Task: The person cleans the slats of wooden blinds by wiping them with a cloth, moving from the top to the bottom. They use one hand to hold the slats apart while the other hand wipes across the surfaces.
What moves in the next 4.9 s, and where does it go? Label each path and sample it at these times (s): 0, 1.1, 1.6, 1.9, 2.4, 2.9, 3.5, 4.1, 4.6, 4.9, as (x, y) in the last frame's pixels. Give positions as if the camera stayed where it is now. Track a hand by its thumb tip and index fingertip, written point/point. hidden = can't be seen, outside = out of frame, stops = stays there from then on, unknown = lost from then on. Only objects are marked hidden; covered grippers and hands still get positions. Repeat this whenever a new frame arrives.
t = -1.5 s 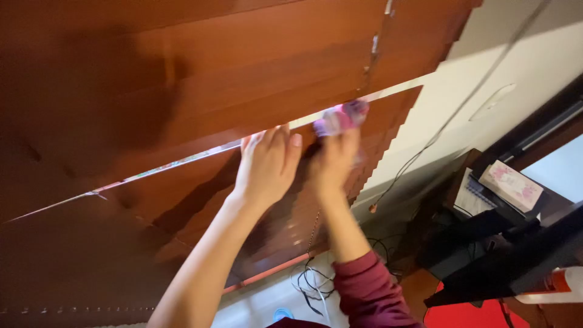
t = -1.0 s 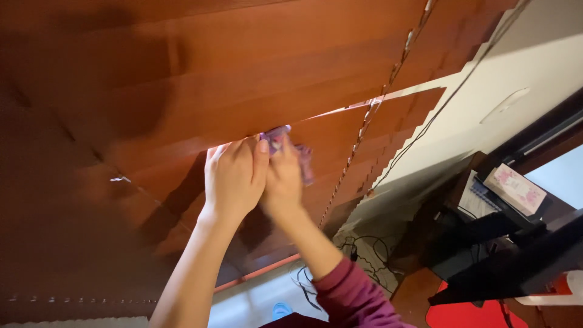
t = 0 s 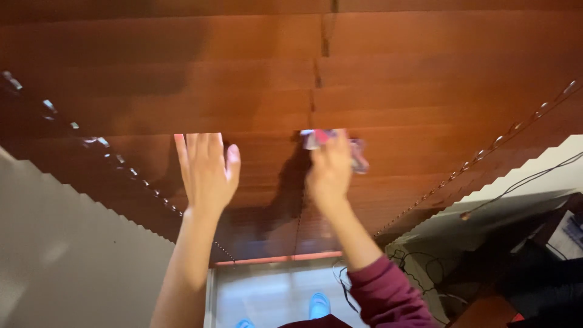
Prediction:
pink and purple striped cloth: (332, 143) (280, 154) (281, 144) (335, 143) (256, 146) (278, 138) (225, 138) (183, 141) (130, 158) (50, 218)
left hand: (233, 149)/(220, 131) (226, 145)/(228, 132) (233, 151)/(232, 134) (231, 153)/(235, 137) (222, 156)/(225, 134) (177, 161)/(176, 131) outside/(51, 135) outside/(6, 145) outside/(18, 158) outside/(2, 174)
right hand: (321, 158)/(316, 135) (276, 180)/(268, 158) (269, 166)/(271, 145) (314, 158)/(328, 139) (236, 166)/(238, 146) (241, 136)/(257, 128) (223, 146)/(228, 134) (176, 146)/(176, 140) (127, 163)/(118, 156) (55, 230)/(44, 227)

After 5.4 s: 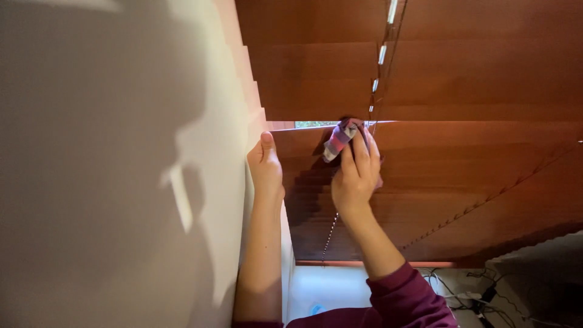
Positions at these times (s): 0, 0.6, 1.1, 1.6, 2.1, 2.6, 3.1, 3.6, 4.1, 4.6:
pink and purple striped cloth: (344, 139) (312, 155) (297, 167) (343, 154) (343, 164) (324, 192) (368, 161) (414, 177) (500, 154) (381, 155)
left hand: (263, 133)/(277, 151) (244, 150)/(290, 146) (245, 149)/(279, 147) (285, 153)/(293, 141) (244, 152)/(282, 137) (282, 159)/(281, 152) (281, 155)/(280, 148) (280, 155)/(278, 142) (275, 148)/(276, 142) (275, 145)/(277, 148)
right hand: (349, 154)/(346, 136) (320, 167)/(313, 143) (290, 183)/(284, 166) (335, 180)/(337, 155) (340, 185)/(338, 163) (324, 208)/(322, 199) (360, 167)/(356, 150) (392, 166)/(398, 146) (469, 165)/(493, 140) (381, 161)/(383, 147)

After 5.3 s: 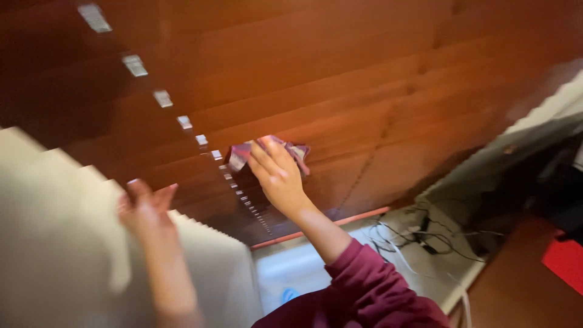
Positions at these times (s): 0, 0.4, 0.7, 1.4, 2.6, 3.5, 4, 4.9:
pink and purple striped cloth: (264, 153) (365, 112) (404, 142) (425, 66) (566, 17) outside outside (561, 52)
left hand: (134, 182)/(135, 185) (175, 207)/(171, 206) (352, 141)/(347, 119) (379, 89)/(369, 77) (524, 44)/(538, 8) (529, 57)/(538, 31) (515, 55)/(533, 23) (521, 42)/(527, 21)
right hand: (265, 169)/(258, 156) (362, 140)/(363, 113) (413, 142)/(417, 117) (408, 86)/(410, 69) (555, 31)/(575, 1) outside (582, 48)/outside (540, 75)/(548, 53)

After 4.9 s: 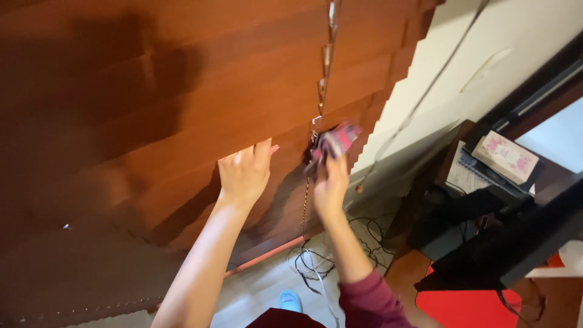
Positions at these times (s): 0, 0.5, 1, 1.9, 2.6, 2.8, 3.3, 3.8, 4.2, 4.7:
pink and purple striped cloth: (334, 145) (301, 151) (322, 139) (305, 147) (178, 214) (179, 238) (126, 235) (105, 226) (89, 222) (66, 238)
left hand: (275, 146)/(267, 129) (215, 205)/(218, 182) (113, 236)/(84, 224) (105, 242)/(100, 231) (89, 258)/(85, 238) (35, 276)/(30, 262) (25, 292)/(16, 269) (42, 265)/(23, 246) outside outside
right hand: (324, 164)/(323, 146) (290, 167)/(288, 149) (307, 155)/(308, 135) (297, 153)/(297, 137) (176, 232)/(166, 226) (193, 261)/(173, 246) (129, 247)/(123, 231) (97, 248)/(76, 241) (110, 238)/(69, 230) (78, 272)/(56, 252)

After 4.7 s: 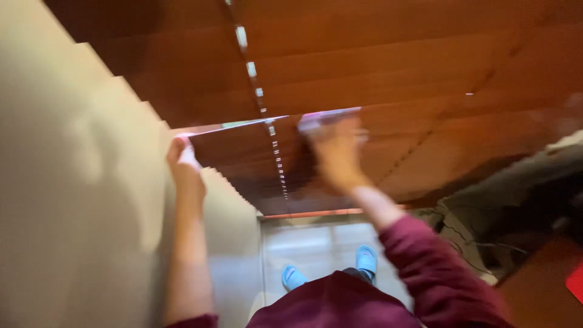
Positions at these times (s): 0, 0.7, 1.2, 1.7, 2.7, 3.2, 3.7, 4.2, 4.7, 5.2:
pink and purple striped cloth: (329, 123) (425, 118) (277, 153) (240, 194) (204, 159) (203, 160) (222, 177) (203, 163) (224, 187) (297, 167)
left hand: (183, 136)/(194, 141) (166, 144)/(173, 156) (164, 143)/(179, 151) (161, 144)/(171, 163) (137, 152)/(175, 143) (128, 156)/(177, 141) (163, 150)/(174, 165) (155, 157)/(187, 156) (194, 165)/(186, 151) (192, 168)/(191, 163)
right hand: (330, 156)/(318, 133) (426, 117)/(439, 100) (267, 160)/(258, 132) (242, 206)/(225, 187) (205, 179)/(192, 154) (182, 177)/(170, 152) (219, 194)/(213, 180) (192, 185)/(184, 166) (233, 204)/(223, 192) (265, 172)/(261, 153)

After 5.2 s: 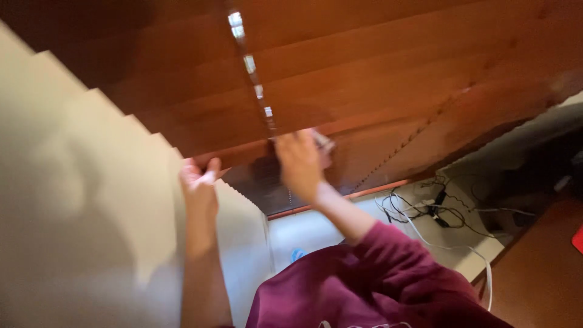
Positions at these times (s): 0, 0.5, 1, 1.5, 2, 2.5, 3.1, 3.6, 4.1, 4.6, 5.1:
pink and purple striped cloth: (318, 145) (439, 98) (400, 114) (446, 136) (431, 119) (463, 120) (573, 65) (545, 132) (482, 95) outside outside
left hand: (213, 160)/(211, 156) (205, 163)/(202, 151) (294, 167)/(295, 169) (386, 142)/(399, 113) (386, 131)/(393, 106) (420, 117)/(407, 113) (397, 104)/(383, 117) (397, 107)/(380, 123) (400, 106)/(386, 118) (387, 106)/(374, 113) (386, 107)/(376, 115)
right hand: (287, 154)/(280, 136) (407, 105)/(411, 81) (394, 131)/(397, 100) (426, 162)/(462, 126) (402, 133)/(396, 115) (426, 124)/(430, 101) (544, 77)/(571, 48) (540, 140)/(562, 115) (458, 110)/(465, 105) (570, 65)/(581, 51) outside

